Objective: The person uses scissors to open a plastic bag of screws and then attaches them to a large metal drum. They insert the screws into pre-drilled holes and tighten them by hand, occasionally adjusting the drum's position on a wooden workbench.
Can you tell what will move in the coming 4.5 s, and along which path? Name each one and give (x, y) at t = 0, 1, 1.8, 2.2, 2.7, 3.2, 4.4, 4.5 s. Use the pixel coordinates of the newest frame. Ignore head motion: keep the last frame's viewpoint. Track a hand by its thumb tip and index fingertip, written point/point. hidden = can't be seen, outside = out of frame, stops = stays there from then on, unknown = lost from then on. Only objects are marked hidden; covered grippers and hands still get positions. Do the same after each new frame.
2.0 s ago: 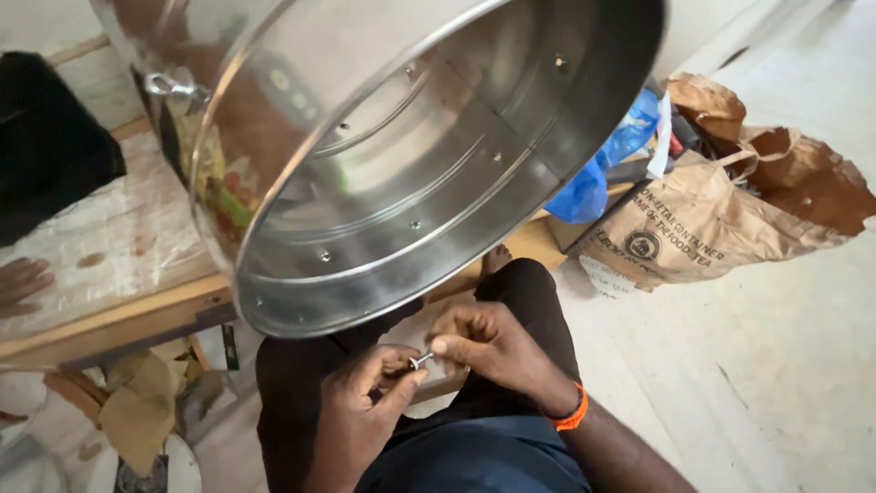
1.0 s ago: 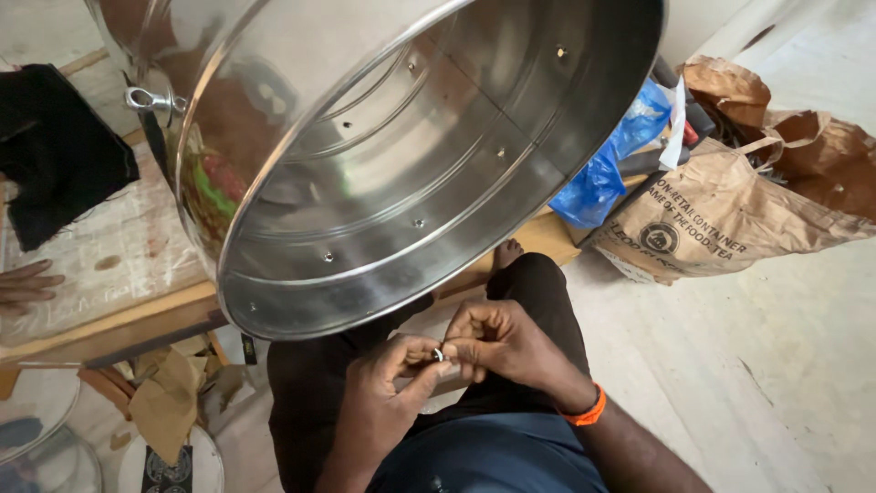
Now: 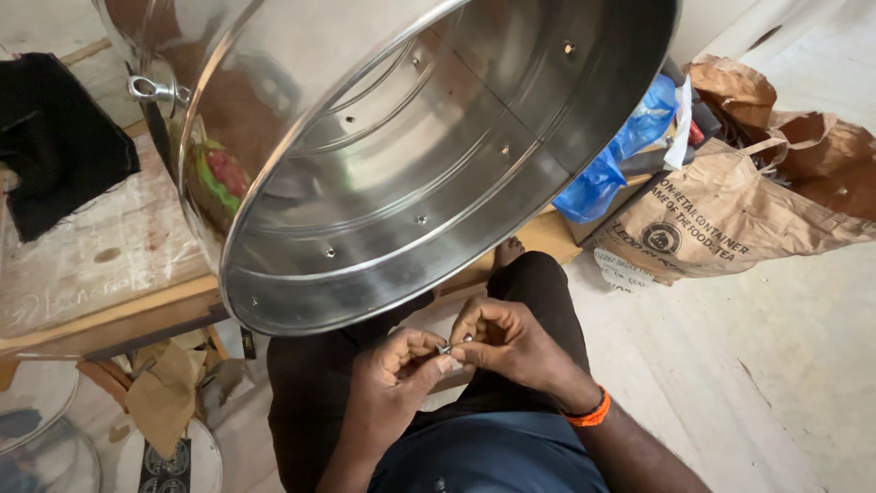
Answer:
small metal nut: (467, 338) (454, 351) hidden hidden hidden hidden hidden hidden
left hand: (449, 359)/(445, 350) (445, 352)/(447, 349) (402, 358)/(415, 365) (413, 378)/(420, 392) (422, 379)/(428, 395) (424, 383)/(435, 394) (417, 377)/(428, 371) (434, 378)/(439, 366)
right hand: (454, 350)/(460, 347) (460, 351)/(462, 345) (630, 207)/(629, 207) (579, 131)/(583, 115) (572, 120)/(573, 101) (566, 117)/(568, 104) (546, 322)/(548, 324) (521, 333)/(524, 336)

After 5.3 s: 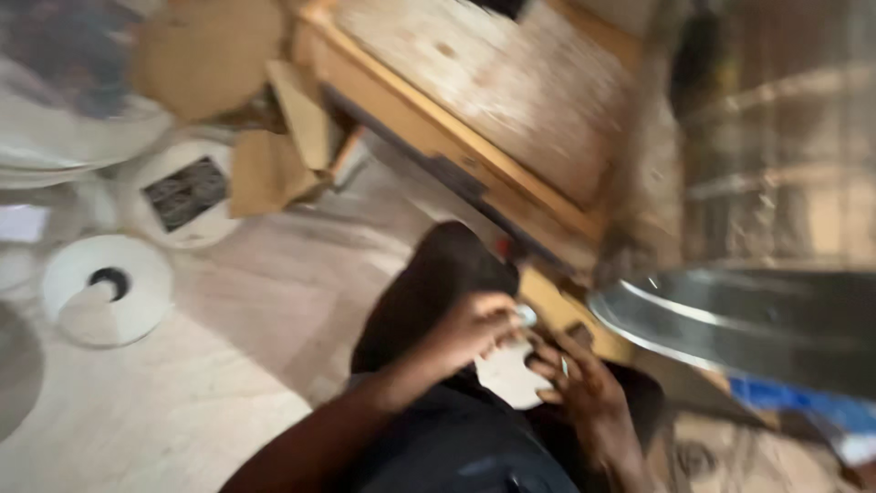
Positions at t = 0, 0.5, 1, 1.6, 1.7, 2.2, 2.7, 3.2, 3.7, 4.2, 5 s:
steel eye bolt: hidden (510, 320) (516, 323) (528, 325) (526, 328) (530, 337) (535, 321) (574, 323) (571, 313) (554, 294) (555, 279)
round metal washer: (524, 315) (520, 317) (524, 323) (534, 323) (530, 328) (535, 336) (545, 319) (582, 320) (580, 312) (555, 293) (556, 278)
left hand: (521, 319)/(524, 327) (509, 322)/(515, 331) (509, 329)/(512, 335) (526, 322)/(522, 334) (525, 316)/(521, 337) (529, 326)/(527, 337) (527, 330)/(538, 315) (563, 328)/(573, 322) (563, 318)/(580, 310) (542, 289)/(560, 297) (541, 278)/(567, 280)
right hand: (561, 379)/(557, 340) (542, 353)/(541, 339) (535, 344)/(549, 341) (534, 347)/(549, 347) (531, 348)/(544, 349) (528, 350)/(543, 334) (541, 337)/(554, 329) (580, 338)/(592, 329) (577, 338)/(592, 320) (572, 327)/(584, 310) (555, 324)/(567, 303)

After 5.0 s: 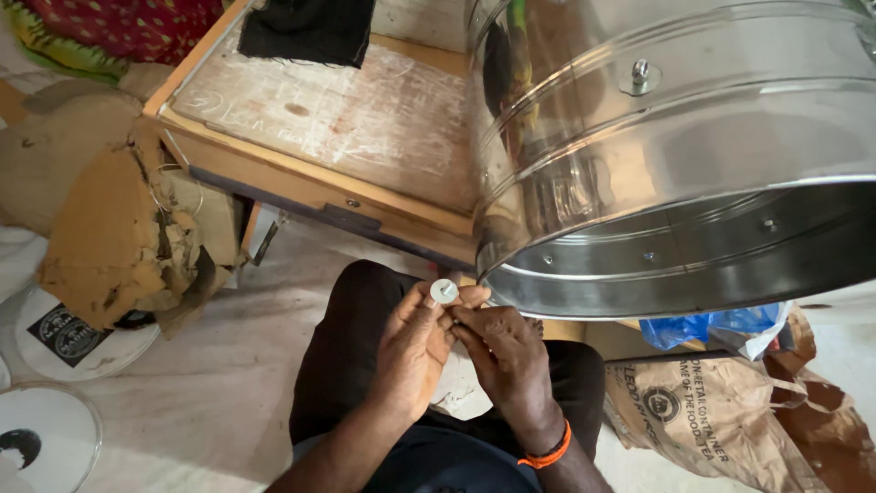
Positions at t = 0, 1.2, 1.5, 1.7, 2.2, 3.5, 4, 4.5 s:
steel eye bolt: (443, 292) (486, 180) (485, 180) (485, 179) (495, 178) (494, 175) (485, 181) hidden
round metal washer: (443, 290) (502, 179) (500, 182) (496, 182) hidden hidden hidden hidden
left hand: (428, 295)/(456, 289) (477, 190)/(481, 176) (481, 190)/(481, 177) (486, 189)/(482, 176) (495, 186)/(492, 178) (486, 190)/(494, 173) (482, 187)/(490, 167) (469, 184)/(473, 168)
right hand: (458, 332)/(461, 310) (527, 212)/(532, 184) (517, 215)/(511, 182) (522, 211)/(511, 183) (570, 199)/(553, 166) (512, 230)/(519, 209) (528, 227)/(528, 199) (531, 230)/(536, 190)

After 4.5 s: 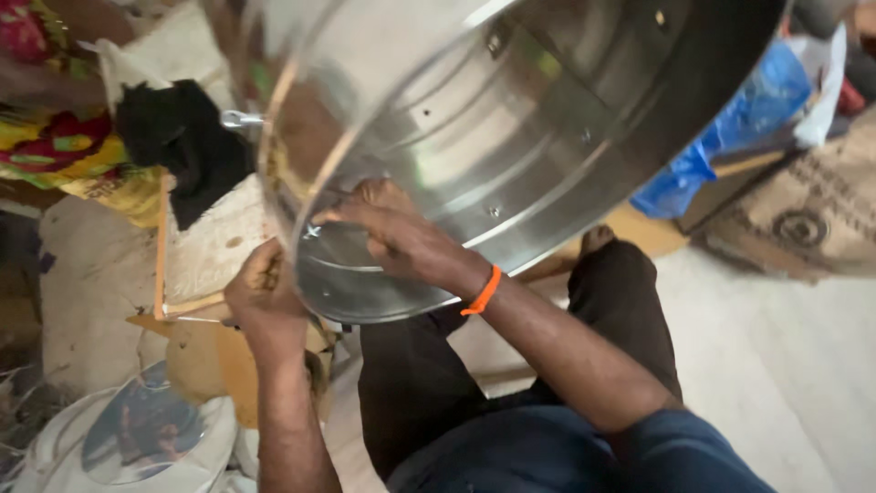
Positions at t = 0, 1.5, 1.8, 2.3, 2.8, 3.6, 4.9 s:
steel eye bolt: hidden (202, 288) (186, 308) (176, 318) (192, 302) (213, 293) (225, 290)
left hand: (296, 251)/(292, 234) (309, 247)/(303, 233) (294, 239)/(310, 239) (291, 251)/(284, 252) (294, 255)/(291, 239) (311, 240)/(314, 242) (305, 236)/(320, 242)
right hand: (382, 241)/(339, 218) (366, 222)/(353, 198) (379, 209)/(364, 181) (365, 215)/(347, 194) (361, 218)/(331, 202) (359, 236)/(339, 213) (362, 223)/(354, 204)

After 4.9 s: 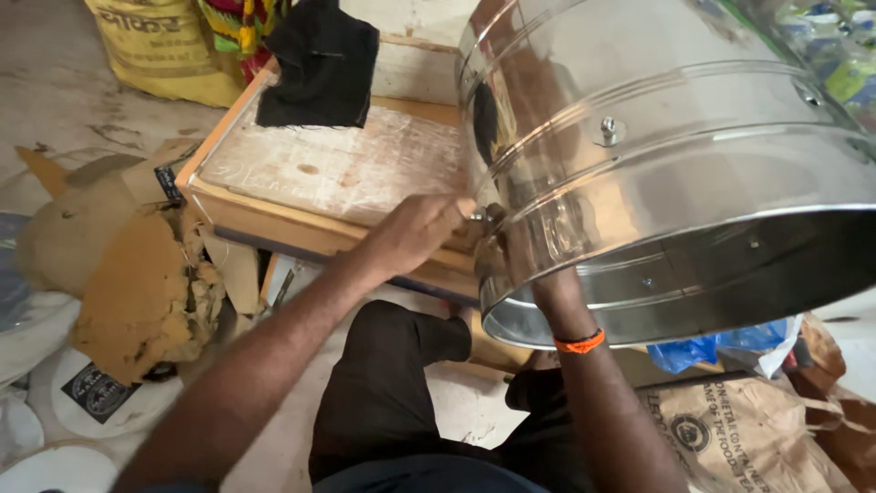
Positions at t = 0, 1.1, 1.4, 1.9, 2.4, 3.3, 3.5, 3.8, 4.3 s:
large steel drum shell: (664, 164) (664, 164) (664, 164) (748, 203) (713, 207) (856, 237) (747, 214) (749, 223) (778, 196)
steel eye bolt: (476, 216) (492, 206) (499, 211) (813, 139) stops
left hand: (470, 208)/(461, 219) (469, 194)/(476, 215) (459, 199)/(462, 226) (497, 309)/(466, 288) (480, 256)/(461, 250) (478, 253)/(457, 219) (448, 291)/(427, 284) (454, 315)/(434, 319) (496, 357)/(485, 353)
right hand: (497, 226)/(500, 207) (507, 216)/(497, 187) (509, 235)/(513, 206) (662, 348)/(727, 336) (626, 320)/(619, 334) (714, 344)/(699, 341) (720, 321)/(714, 312) (672, 290)/(679, 277) (683, 284)/(692, 266)

